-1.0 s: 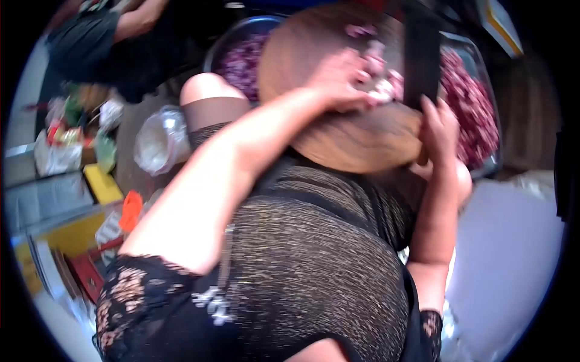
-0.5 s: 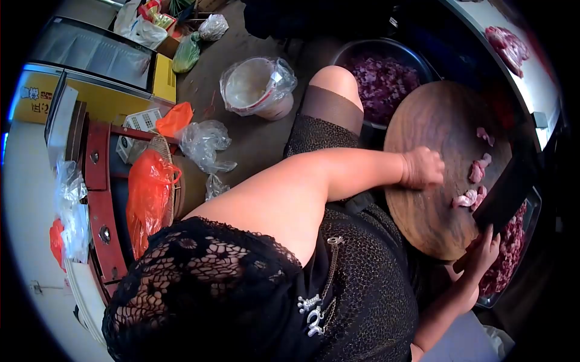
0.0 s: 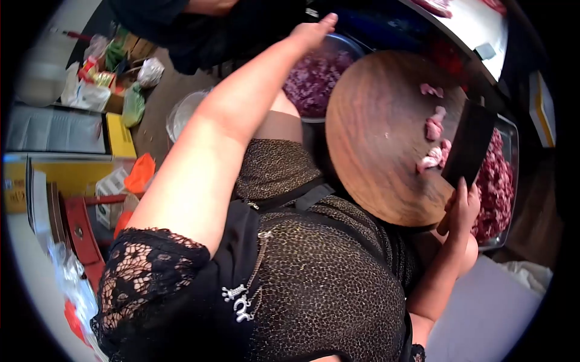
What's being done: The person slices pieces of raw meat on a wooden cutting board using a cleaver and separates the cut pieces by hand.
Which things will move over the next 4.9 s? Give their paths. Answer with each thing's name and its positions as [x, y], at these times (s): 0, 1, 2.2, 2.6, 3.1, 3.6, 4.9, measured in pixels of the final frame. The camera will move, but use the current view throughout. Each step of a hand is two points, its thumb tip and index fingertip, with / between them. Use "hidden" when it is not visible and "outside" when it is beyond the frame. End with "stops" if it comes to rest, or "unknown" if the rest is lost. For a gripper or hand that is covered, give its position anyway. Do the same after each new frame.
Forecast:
cleaver with wooden handle: [469, 148] [502, 169] [519, 185] [513, 183] [469, 163] [461, 164] [446, 168]
pale pink meat strip: hidden hidden hidden hidden [424, 89] [398, 155] [385, 164]
left hand: [335, 17]/[332, 31] [310, 31]/[319, 19] [439, 123]/[453, 122] [438, 172]/[444, 167] [428, 98]/[423, 82] [395, 152]/[391, 145] [399, 133]/[403, 122]
right hand: [463, 178]/[459, 188] [492, 185]/[484, 192] [504, 197]/[498, 202] [502, 193]/[496, 198] [464, 186]/[460, 194] [456, 187]/[455, 195] [445, 199]/[442, 201]

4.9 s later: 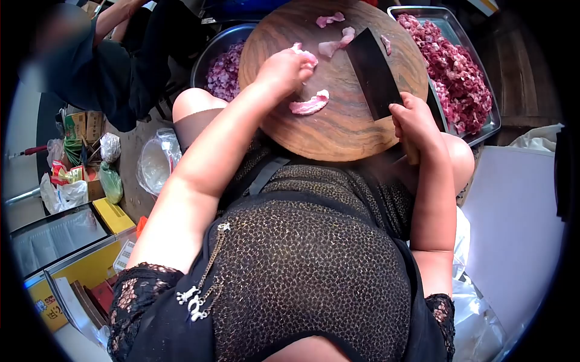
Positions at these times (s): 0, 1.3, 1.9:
fatty meat strip: [306, 60] [321, 89] [309, 92]
pink raw meat piece: [297, 49] [297, 49] [300, 3]
left hand: [311, 73]/[310, 61] [325, 93]/[319, 77] [294, 2]/[293, 2]

